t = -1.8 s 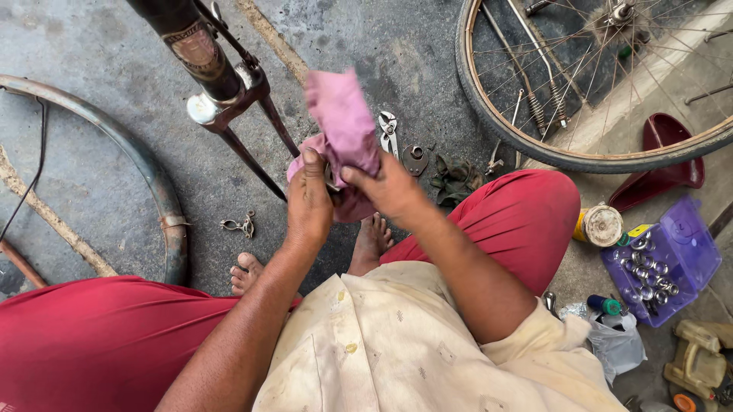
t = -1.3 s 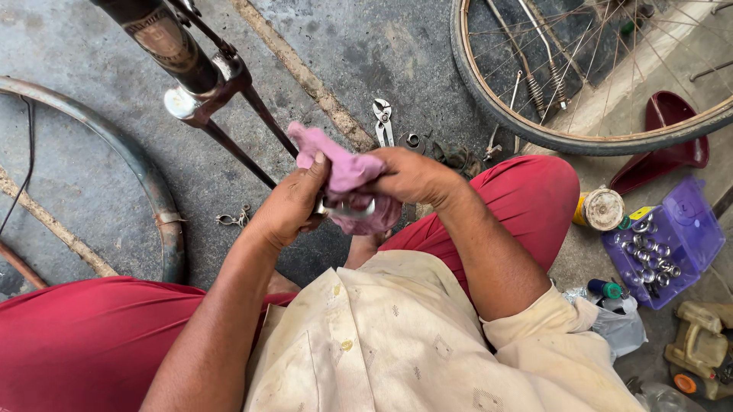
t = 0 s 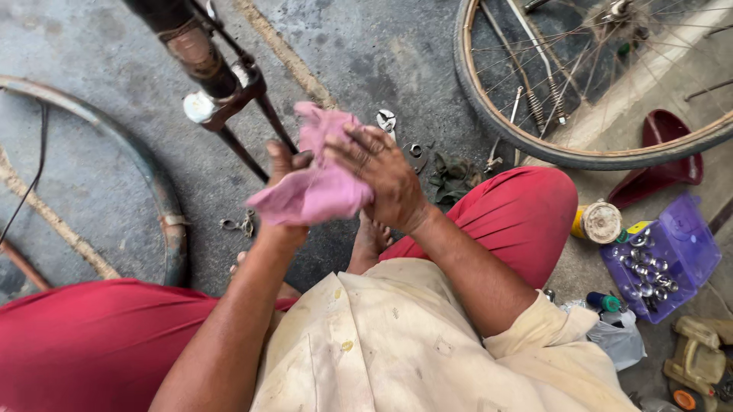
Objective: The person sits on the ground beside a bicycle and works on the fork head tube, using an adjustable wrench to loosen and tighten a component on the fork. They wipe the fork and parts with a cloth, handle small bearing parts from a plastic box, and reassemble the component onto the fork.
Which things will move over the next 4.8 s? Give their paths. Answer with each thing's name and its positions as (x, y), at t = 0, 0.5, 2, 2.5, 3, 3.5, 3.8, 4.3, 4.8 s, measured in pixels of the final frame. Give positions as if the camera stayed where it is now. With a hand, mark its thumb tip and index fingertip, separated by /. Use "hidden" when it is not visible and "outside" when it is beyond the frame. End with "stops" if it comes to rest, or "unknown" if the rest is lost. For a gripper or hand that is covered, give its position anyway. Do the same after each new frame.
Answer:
pink cloth: (318, 177) (345, 213) (329, 208) (346, 133) (342, 172) (368, 140) (349, 143) (357, 213) (366, 160)
metal ring nut: hidden hidden (322, 136) (324, 145) (325, 154) (327, 163) hidden hidden hidden
left hand: (270, 149)/(322, 159) (326, 189)/(330, 182) (316, 132)/(329, 128) (328, 152)/(333, 171) (346, 168)/(342, 165) (316, 140)/(330, 168) (325, 164)/(332, 172) (348, 174)/(348, 157) (321, 150)/(312, 130)
right hand: (352, 186)/(341, 151) (371, 150)/(383, 139) (343, 201)/(343, 193) (346, 171)/(342, 150) (348, 172)/(342, 167) (356, 178)/(359, 162) (358, 192)/(350, 181) (363, 172)/(352, 161) (333, 208)/(343, 185)

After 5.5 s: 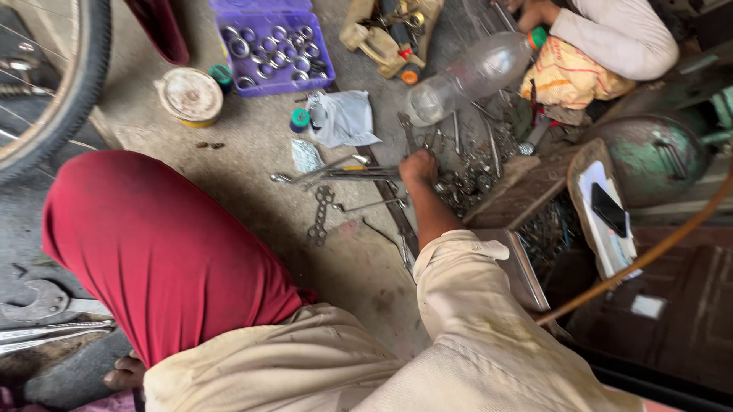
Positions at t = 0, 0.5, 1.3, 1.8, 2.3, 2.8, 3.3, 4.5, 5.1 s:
thin metal pick: hidden hidden hidden hidden hidden hidden (384, 89) hidden outside
left hand: (99, 372)/(77, 371) (82, 391)/(60, 393) (39, 399)/(22, 398) (57, 410)/(45, 407) (77, 400)/(65, 395) (75, 410)/(61, 404) outside outside outside
right hand: (404, 156)/(413, 156) (394, 162)/(405, 158) (397, 137)/(399, 133) (389, 138)/(388, 130) (417, 143)/(413, 131) (378, 101)/(394, 109) (378, 81)/(381, 84) outside outside

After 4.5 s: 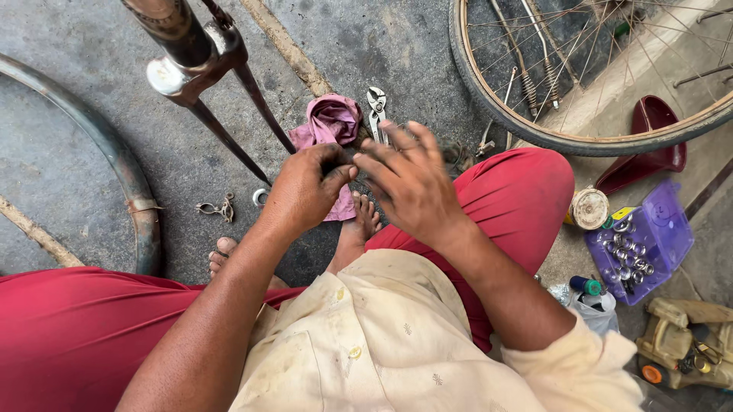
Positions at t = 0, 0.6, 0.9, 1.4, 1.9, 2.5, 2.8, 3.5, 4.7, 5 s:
thin metal pick: hidden (360, 158) (358, 160) (359, 157) (362, 186) (364, 160) (359, 163) (360, 164) (354, 161) (362, 188)
left hand: (352, 171)/(345, 166) (335, 166)/(345, 152) (339, 163)/(351, 159) (346, 171)/(353, 157) (348, 187)/(353, 150) (335, 164)/(347, 151) (341, 168)/(354, 157) (347, 176)/(349, 154) (345, 180)/(347, 151) (347, 183)/(350, 145)
right hand: (376, 182)/(365, 160) (369, 166)/(363, 158) (366, 166)/(363, 155) (370, 168)/(366, 153) (366, 182)/(361, 184) (375, 167)/(372, 154) (368, 173)/(364, 158) (364, 167)/(366, 161) (360, 166)/(362, 165) (361, 173)/(354, 185)

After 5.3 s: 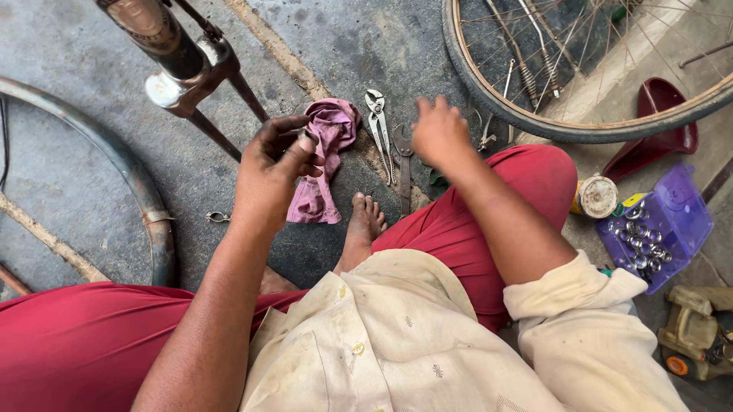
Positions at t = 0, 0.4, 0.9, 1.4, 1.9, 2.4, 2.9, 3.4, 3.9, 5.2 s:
pink cloth: (324, 154) (324, 154) (352, 146) (312, 145) (371, 192) (330, 154) (353, 203) (338, 174) (356, 224) (367, 124)
metal ring nut: (308, 136) (304, 132) (317, 160) (318, 160) (319, 159) (315, 151) (310, 141) (328, 158) (346, 175) (344, 162)
left hand: (308, 144)/(308, 127) (307, 137)/(311, 125) (303, 138)/(317, 161) (327, 157)/(327, 160) (312, 147)/(330, 152) (326, 159)/(326, 171) (308, 147)/(317, 136) (322, 162)/(332, 185) (348, 180)/(344, 170) (355, 181)/(344, 151)
right hand: (404, 123)/(412, 102) (326, 176)/(335, 165) (358, 149)/(352, 134) (343, 174)/(350, 163) (376, 139)/(375, 136) (345, 192)/(333, 175) (378, 154)/(367, 145) (343, 193)/(330, 177) (343, 185)/(340, 182) (388, 117)/(382, 107)

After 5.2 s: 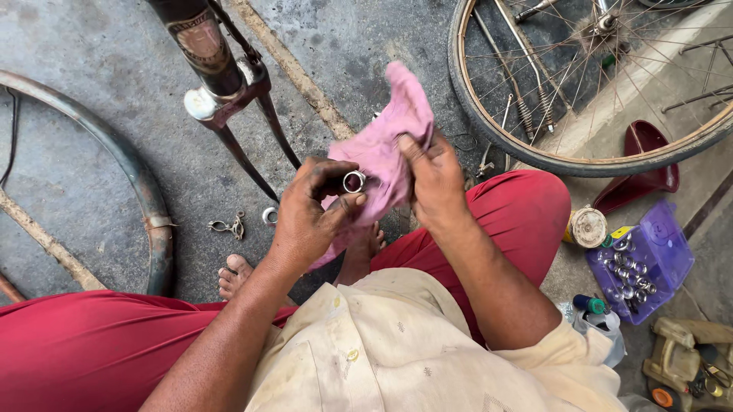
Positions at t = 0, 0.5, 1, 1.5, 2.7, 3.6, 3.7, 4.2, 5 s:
pink cloth: (384, 149) (373, 147) (385, 154) (361, 156) (377, 148) (340, 177) (337, 175) (378, 184) (347, 208)
metal ring nut: (354, 181) (362, 191) (354, 180) (358, 189) (369, 190) (355, 190) (354, 190) (342, 182) (295, 155)
left hand: (363, 200)/(355, 171) (361, 204)/(358, 178) (359, 197)/(350, 169) (367, 207)/(349, 180) (369, 210)/(362, 181) (352, 194)/(356, 199) (355, 202)/(354, 189) (333, 178)/(349, 181) (287, 168)/(276, 139)
right hand: (397, 142)/(392, 132) (367, 167)/(371, 148) (385, 178)/(382, 154) (364, 189)/(366, 162) (380, 166)/(383, 149) (375, 197)/(378, 185) (373, 193)/(382, 182) (390, 184)/(387, 170) (346, 177)/(334, 141)

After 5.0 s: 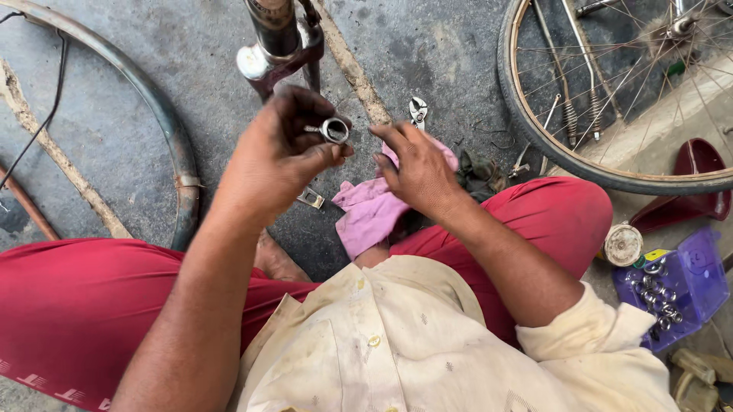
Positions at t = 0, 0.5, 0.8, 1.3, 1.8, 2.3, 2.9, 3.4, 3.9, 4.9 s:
chrome lamp bracket: (310, 198) (310, 198) (300, 185) hidden hidden hidden hidden hidden hidden hidden
metal ring nut: (336, 130) (398, 153) (380, 130) (419, 106) (407, 106) (392, 73) outside outside outside outside
left hand: (326, 142)/(318, 111) (333, 171)/(328, 160) (323, 202)/(321, 200) (346, 215)/(342, 188) outside outside outside outside outside outside
right hand: (380, 160)/(373, 121) (392, 164)/(389, 142) (378, 146)/(378, 124) (412, 118)/(410, 90) (399, 121)/(396, 91) (387, 93)/(387, 59) outside outside outside outside

